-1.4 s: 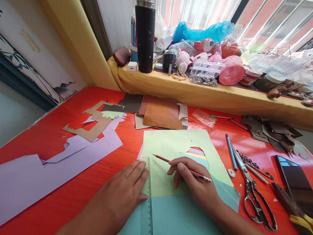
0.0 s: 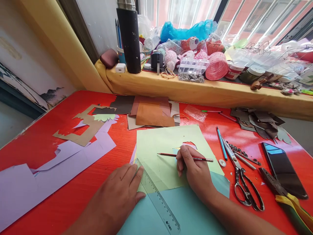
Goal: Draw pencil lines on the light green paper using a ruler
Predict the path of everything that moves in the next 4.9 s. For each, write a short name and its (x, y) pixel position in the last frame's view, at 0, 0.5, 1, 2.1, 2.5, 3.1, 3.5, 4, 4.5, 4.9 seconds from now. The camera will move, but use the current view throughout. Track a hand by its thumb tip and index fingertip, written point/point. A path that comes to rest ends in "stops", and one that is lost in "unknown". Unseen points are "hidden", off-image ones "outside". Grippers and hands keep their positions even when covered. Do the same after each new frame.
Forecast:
clear plastic ruler: (156, 194) (155, 193) (155, 193) (154, 193) (154, 192) (156, 194) (155, 192) (155, 188) (154, 178) (154, 177)
left hand: (141, 184)/(142, 169) (140, 184)/(143, 170) (137, 184)/(143, 170) (135, 187)/(143, 170) (138, 184)/(142, 169) (139, 181)/(147, 176) (139, 180)/(144, 177) (138, 182)/(138, 186) (143, 178)/(146, 179) (144, 177)/(147, 174)
right hand: (181, 144)/(178, 161) (180, 144)/(177, 161) (179, 144)/(176, 161) (183, 143)/(178, 159) (184, 142)/(178, 158) (184, 143)/(178, 158) (183, 144)/(178, 160) (184, 143)/(178, 159) (186, 143)/(178, 159) (187, 149)/(179, 163)

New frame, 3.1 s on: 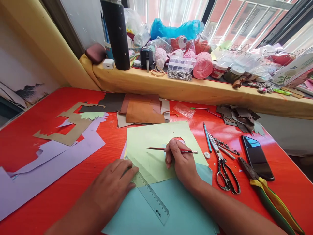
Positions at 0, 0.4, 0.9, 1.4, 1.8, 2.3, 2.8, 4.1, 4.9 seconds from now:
clear plastic ruler: (145, 189) (145, 186) (144, 183) (143, 174) (144, 172) (145, 172) (143, 170) (140, 163) (143, 161)
left hand: (128, 178)/(137, 172) (128, 177)/(134, 174) (128, 179)/(127, 183) (132, 175)/(135, 176) (133, 173)/(137, 171) (135, 175)/(139, 169) (144, 191)/(150, 177) (142, 187)/(142, 169) (137, 180)/(138, 164)

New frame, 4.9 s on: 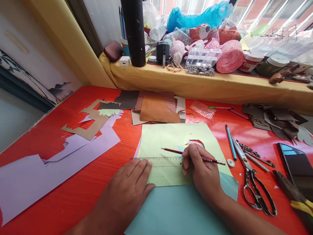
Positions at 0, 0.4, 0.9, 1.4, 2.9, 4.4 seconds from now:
clear plastic ruler: (158, 162) (160, 156) stops

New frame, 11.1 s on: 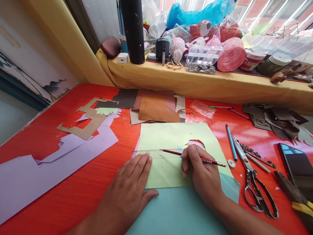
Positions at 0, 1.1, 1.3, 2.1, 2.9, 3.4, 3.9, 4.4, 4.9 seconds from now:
red pencil: (193, 157) (190, 158) (188, 156) (167, 146) (168, 145) (168, 145) (179, 145) (186, 147) (191, 148)
left hand: (156, 187)/(151, 159) (156, 186)/(152, 160) (159, 187)/(152, 159) (164, 190)/(155, 159) (164, 187)/(154, 158) (163, 188)/(154, 159) (162, 186)/(153, 157) (159, 184)/(154, 158) (157, 183)/(154, 158)
right hand: (187, 143)/(182, 161) (187, 144)/(181, 160) (186, 143)/(177, 156) (160, 132)/(162, 150) (161, 132)/(163, 149) (160, 133)/(162, 150) (170, 131)/(171, 149) (179, 133)/(177, 150) (186, 134)/(181, 151)

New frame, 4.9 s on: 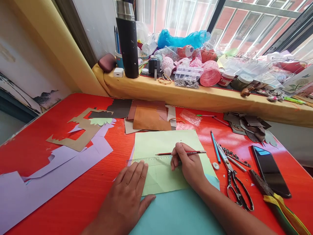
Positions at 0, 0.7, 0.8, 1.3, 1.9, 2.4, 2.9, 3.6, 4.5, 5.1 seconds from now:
clear plastic ruler: (152, 161) (147, 173) (147, 173) (146, 168) (143, 172) (150, 186) (151, 190) stops
left hand: (152, 189)/(148, 165) (151, 193)/(147, 179) (150, 192)/(147, 180) (142, 181)/(143, 168) (122, 173)/(135, 170) (129, 183)/(148, 176) (146, 186)/(150, 170) (148, 187)/(152, 168) stops
right hand: (176, 141)/(173, 156) (182, 141)/(177, 154) (182, 141)/(177, 154) (180, 141)/(175, 155) (179, 142)/(175, 155) (179, 142)/(175, 155) (178, 143)/(174, 156) stops

